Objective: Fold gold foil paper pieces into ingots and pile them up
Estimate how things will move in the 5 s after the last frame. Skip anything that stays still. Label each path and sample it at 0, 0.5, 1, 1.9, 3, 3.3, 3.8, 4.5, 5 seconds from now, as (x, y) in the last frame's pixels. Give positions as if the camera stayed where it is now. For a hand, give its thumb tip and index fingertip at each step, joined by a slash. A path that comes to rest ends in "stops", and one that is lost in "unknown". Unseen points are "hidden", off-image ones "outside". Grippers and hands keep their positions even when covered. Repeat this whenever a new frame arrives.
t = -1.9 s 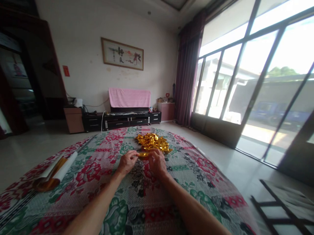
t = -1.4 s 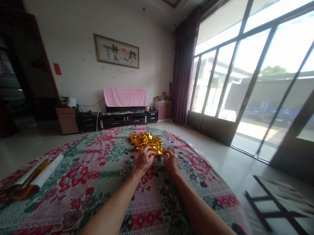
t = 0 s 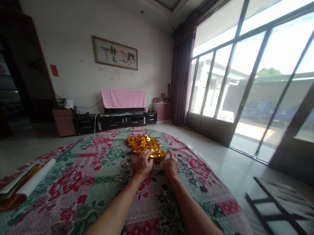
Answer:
left hand: (150, 159)/(153, 151) (130, 166)/(134, 165) (105, 171)/(109, 170) (51, 170)/(56, 161) (35, 178)/(38, 170) (37, 177)/(37, 174) (39, 178)/(44, 176) (39, 177)/(45, 177) (49, 172)/(51, 172)
right hand: (168, 161)/(167, 150) (167, 166)/(164, 160) (125, 172)/(118, 168) (97, 173)/(91, 172) (97, 175)/(90, 176) stops

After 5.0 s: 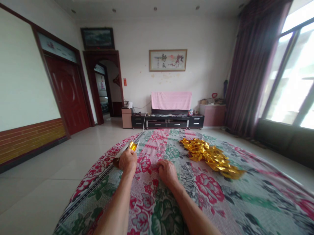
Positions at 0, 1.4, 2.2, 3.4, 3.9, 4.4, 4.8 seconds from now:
gold foil sheet with white back: (132, 146) (169, 152) (163, 157) (169, 160) (165, 156) (164, 154) (165, 157)
left hand: (134, 153)/(134, 153) (165, 162)/(167, 162) (158, 152)/(158, 151) (163, 162)/(163, 158) (161, 160)/(161, 156) (159, 156)/(158, 155) (160, 155)/(154, 145)
right hand: (162, 167)/(157, 167) (168, 153)/(167, 154) (169, 156)/(167, 149) (175, 159)/(172, 152) (172, 161)/(169, 159) (173, 159)/(171, 158) (173, 158)/(175, 149)

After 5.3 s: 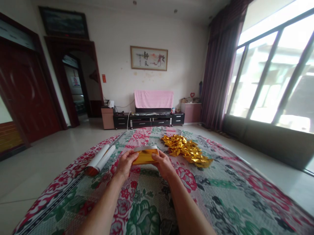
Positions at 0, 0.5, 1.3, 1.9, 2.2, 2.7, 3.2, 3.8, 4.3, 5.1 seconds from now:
gold foil sheet with white back: (145, 156) (147, 156) (146, 157) (147, 157) (147, 157) (148, 157) (147, 159) (147, 166) stops
left hand: (138, 154)/(136, 152) (138, 153)/(137, 154) (137, 152)/(137, 154) (137, 153)/(138, 155) (138, 153)/(138, 154) (140, 154)/(140, 156) (138, 155)/(138, 159) (138, 162)/(136, 166) (138, 162)/(137, 158) (143, 167)/(139, 165)
right hand: (153, 155)/(151, 149) (156, 152)/(153, 151) (157, 152)/(155, 152) (157, 152)/(156, 152) (157, 152)/(156, 149) (159, 151)/(157, 149) (158, 153)/(155, 152) (158, 161)/(155, 161) (158, 161)/(156, 160) (155, 165)/(155, 164)

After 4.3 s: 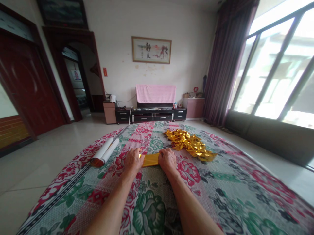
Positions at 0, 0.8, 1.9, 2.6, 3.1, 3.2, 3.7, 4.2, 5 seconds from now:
left hand: (142, 155)/(141, 151) (147, 159)/(143, 158) (145, 164)/(143, 158) (144, 163)/(143, 157) (144, 161)/(145, 156) (144, 161)/(145, 156) (145, 160)/(147, 151) (148, 160)/(149, 163) (148, 163)/(148, 160)
right hand: (161, 154)/(160, 153) (159, 158)/(158, 157) (161, 160)/(157, 156) (161, 160)/(157, 156) (162, 160)/(159, 158) (162, 160)/(159, 157) (162, 161)/(159, 159) (159, 162)/(154, 164) (157, 161)/(155, 161)

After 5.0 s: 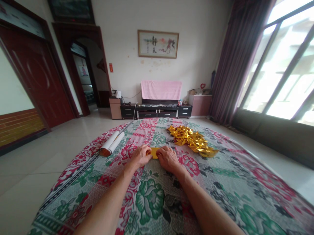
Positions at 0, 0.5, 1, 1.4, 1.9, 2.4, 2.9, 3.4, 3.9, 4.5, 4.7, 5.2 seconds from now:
gold foil sheet with white back: (154, 153) (154, 153) (156, 153) (155, 152) (155, 152) (156, 148) (157, 147) (156, 147) (158, 149) stops
left hand: (151, 156)/(151, 153) (144, 157)/(150, 154) (150, 150)/(153, 146) (150, 155)/(151, 147) (147, 154)/(151, 142) (152, 149)/(149, 134) (153, 149)/(153, 137) (151, 144)/(147, 134) (152, 145)/(151, 138) (153, 146)/(153, 142) (153, 146)/(153, 143) (155, 149)/(156, 147)
right hand: (159, 154)/(157, 155) (165, 156)/(159, 155) (164, 156)/(159, 154) (164, 155)/(159, 155) (164, 156)/(161, 147) (163, 149)/(165, 137) (165, 146)/(165, 139) (164, 146)/(166, 137) (164, 147)/(163, 144) (167, 145)/(165, 143) (167, 144)/(165, 143) (164, 148)/(163, 147)

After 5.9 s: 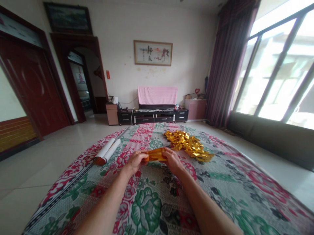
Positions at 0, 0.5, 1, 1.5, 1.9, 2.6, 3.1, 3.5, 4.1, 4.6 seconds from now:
left hand: (149, 156)/(151, 151) (145, 156)/(145, 153) (146, 153)/(147, 146) (148, 157)/(150, 149) (150, 152)/(150, 151) (149, 149)/(149, 147) (149, 153)/(150, 153) (149, 156)/(150, 156) (147, 149)/(146, 143) (153, 151)/(154, 152)

